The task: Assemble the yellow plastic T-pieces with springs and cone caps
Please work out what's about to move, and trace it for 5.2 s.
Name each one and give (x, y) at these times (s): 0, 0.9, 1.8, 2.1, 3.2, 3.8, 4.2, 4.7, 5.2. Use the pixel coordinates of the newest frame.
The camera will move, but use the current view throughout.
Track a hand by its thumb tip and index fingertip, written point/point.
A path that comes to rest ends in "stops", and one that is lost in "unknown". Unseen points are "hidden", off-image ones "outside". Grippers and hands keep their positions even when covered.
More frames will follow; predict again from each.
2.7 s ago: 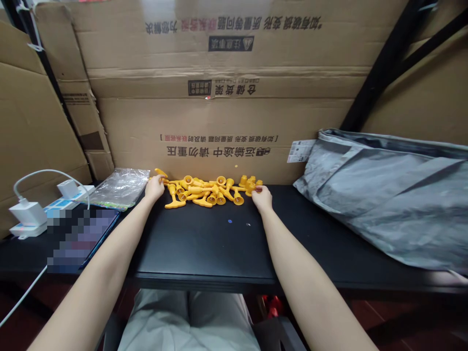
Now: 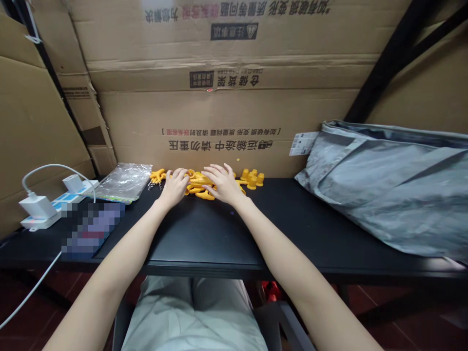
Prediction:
yellow T-handle corkscrew: hidden (187, 180) (186, 183) (183, 181) (158, 171) (168, 172) (169, 176) stops
yellow cone cap: hidden (205, 180) (204, 183) (208, 179) (264, 183) stops
left hand: (188, 182)/(191, 180) (188, 183)/(189, 174) (189, 188)/(189, 178) (186, 186)/(185, 177) (163, 176)/(165, 170) (169, 184)/(173, 179) (173, 190)/(174, 180) (181, 186)/(180, 187) (175, 173)/(176, 177)
right hand: (204, 185)/(200, 175) (214, 180)/(204, 178) (207, 187)/(203, 182) (215, 182)/(210, 178) (265, 187)/(267, 182) stops

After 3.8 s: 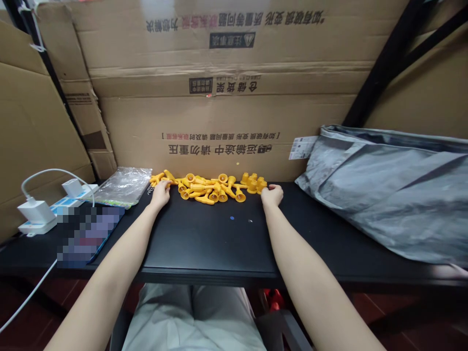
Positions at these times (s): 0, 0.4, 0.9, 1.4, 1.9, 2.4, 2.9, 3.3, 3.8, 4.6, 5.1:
yellow T-handle corkscrew: hidden hidden hidden (183, 179) (183, 161) (204, 168) (210, 165) (209, 166) (208, 166) (187, 172) (188, 176)
yellow cone cap: hidden hidden hidden (178, 177) (174, 164) (204, 182) (212, 179) (212, 180) (211, 180) (201, 182) (203, 181)
left hand: (168, 188)/(172, 183) (173, 195)/(173, 185) (180, 190)/(180, 191) (175, 177)/(176, 181) (171, 166)/(173, 170) (201, 189)/(202, 191) (173, 193)/(177, 194) (172, 193)/(176, 189) (168, 191)/(173, 189) (183, 181)/(190, 170) (189, 184)/(191, 172)
right hand: (265, 189)/(268, 187) (265, 190)/(267, 186) (266, 190)/(267, 186) (266, 189)/(267, 186) (252, 173)/(251, 172) (202, 176)/(204, 178) (211, 175)/(212, 176) (210, 175)/(212, 177) (210, 175)/(212, 177) (203, 187)/(196, 180) (210, 183)/(202, 180)

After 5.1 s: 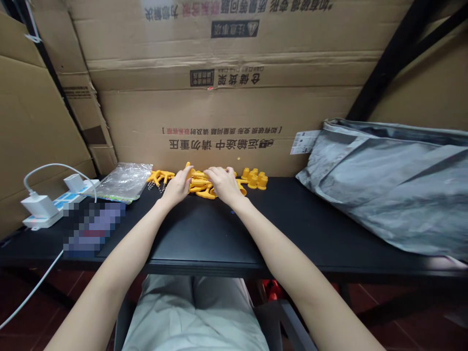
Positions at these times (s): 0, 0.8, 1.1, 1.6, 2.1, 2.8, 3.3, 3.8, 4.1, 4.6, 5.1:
yellow T-handle corkscrew: (189, 171) (190, 174) (190, 173) (189, 172) (184, 172) (159, 175) (163, 170) (165, 172) stops
yellow cone cap: (205, 175) (206, 176) (205, 177) (205, 176) (206, 176) (257, 180) (261, 177) (255, 174) hidden hidden hidden
left hand: (190, 179)/(193, 167) (191, 180)/(194, 170) (188, 181)/(194, 173) (191, 179)/(192, 172) (187, 178)/(187, 172) (169, 178)/(169, 175) (171, 177)/(169, 168) (168, 182)/(172, 175) (168, 185)/(173, 181) (169, 186)/(172, 182) (175, 184)/(179, 180)
right hand: (212, 178)/(204, 175) (216, 179)/(208, 177) (207, 182)/(205, 176) (213, 179)/(206, 176) (208, 179)/(206, 175) (255, 180)/(257, 180) (258, 177)/(260, 177) (253, 174)/(251, 171) (235, 174)/(232, 170) (210, 190)/(203, 181) (209, 187)/(207, 186)

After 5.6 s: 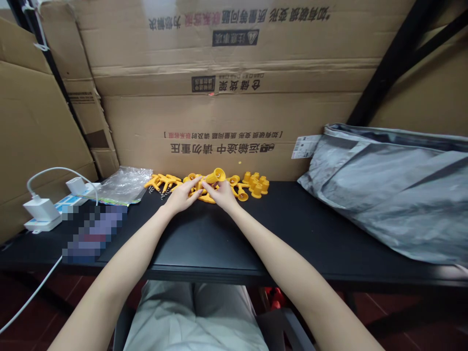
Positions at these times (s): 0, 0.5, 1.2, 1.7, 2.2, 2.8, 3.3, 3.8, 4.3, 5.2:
yellow T-handle corkscrew: (197, 184) (187, 182) (184, 184) (186, 183) (190, 187) (183, 185) (167, 176) (166, 173) (163, 170) (173, 177)
yellow cone cap: (216, 175) (207, 180) (207, 181) (208, 182) (214, 181) (223, 177) (286, 183) (269, 191) stops
left hand: (200, 191)/(203, 178) (189, 186)/(189, 176) (186, 188)/(188, 180) (187, 186)/(189, 178) (195, 191)/(194, 182) (187, 188)/(185, 181) (171, 185)/(175, 180) (174, 179)/(169, 169) (176, 181)/(168, 167) (181, 193)/(176, 182)
right hand: (202, 181)/(202, 184) (210, 174)/(212, 179) (209, 186)/(206, 176) (208, 186)/(205, 177) (216, 180)/(209, 180) (223, 178)/(220, 173) (280, 183)/(284, 177) (272, 185)/(273, 184) stops

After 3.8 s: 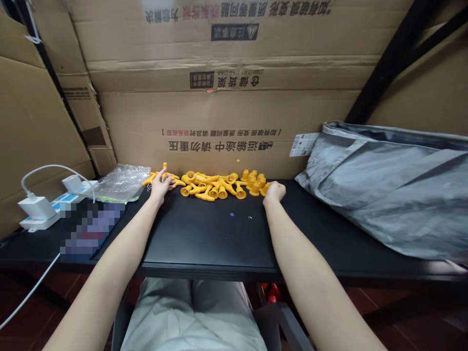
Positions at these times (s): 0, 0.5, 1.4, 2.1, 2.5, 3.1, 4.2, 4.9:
yellow T-handle corkscrew: hidden hidden hidden hidden (195, 178) (192, 164) (185, 178) (187, 184)
yellow cone cap: hidden hidden (190, 177) (190, 177) (189, 176) (187, 163) (203, 185) (205, 183)
left hand: (172, 177)/(167, 167) (174, 179)/(166, 164) (180, 191)/(175, 179) (184, 182)/(187, 182) (187, 177)/(188, 174) (184, 164)/(182, 165) (184, 184)/(190, 173) (191, 188)/(190, 178)
right hand: (270, 183)/(271, 182) (269, 186)/(271, 183) (270, 184)/(269, 183) (263, 186)/(268, 183) (273, 187)/(278, 182) (236, 170)/(231, 165) (197, 184)/(199, 185) (207, 185)/(201, 180)

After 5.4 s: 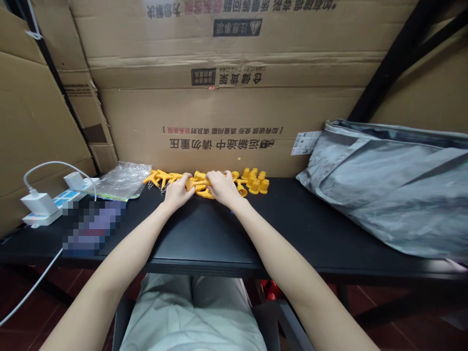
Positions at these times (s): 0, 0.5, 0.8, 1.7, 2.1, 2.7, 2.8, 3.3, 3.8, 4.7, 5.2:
yellow T-handle corkscrew: (189, 182) (189, 182) (189, 182) (183, 180) (181, 179) (166, 173) (164, 172) (158, 168) (172, 172) (174, 175) (174, 175)
yellow cone cap: (206, 182) (206, 181) (206, 180) (225, 170) (259, 181) (260, 179) (260, 179) (259, 180) (246, 175) hidden hidden
left hand: (193, 187)/(192, 177) (192, 186)/(191, 176) (192, 186)/(191, 176) (187, 184)/(184, 176) (183, 181)/(181, 178) (173, 181)/(175, 174) (171, 179)/(173, 173) (167, 176)/(166, 170) (172, 181)/(173, 175) (191, 187)/(190, 191) (197, 181)/(189, 182)
right hand: (209, 184)/(205, 181) (209, 183)/(204, 180) (212, 181)/(205, 178) (226, 173)/(224, 168) (256, 188)/(259, 183) (253, 190)/(256, 185) (254, 190)/(256, 184) (258, 189)/(258, 183) (243, 174)/(244, 173) (231, 177)/(229, 175) (231, 177)/(229, 176)

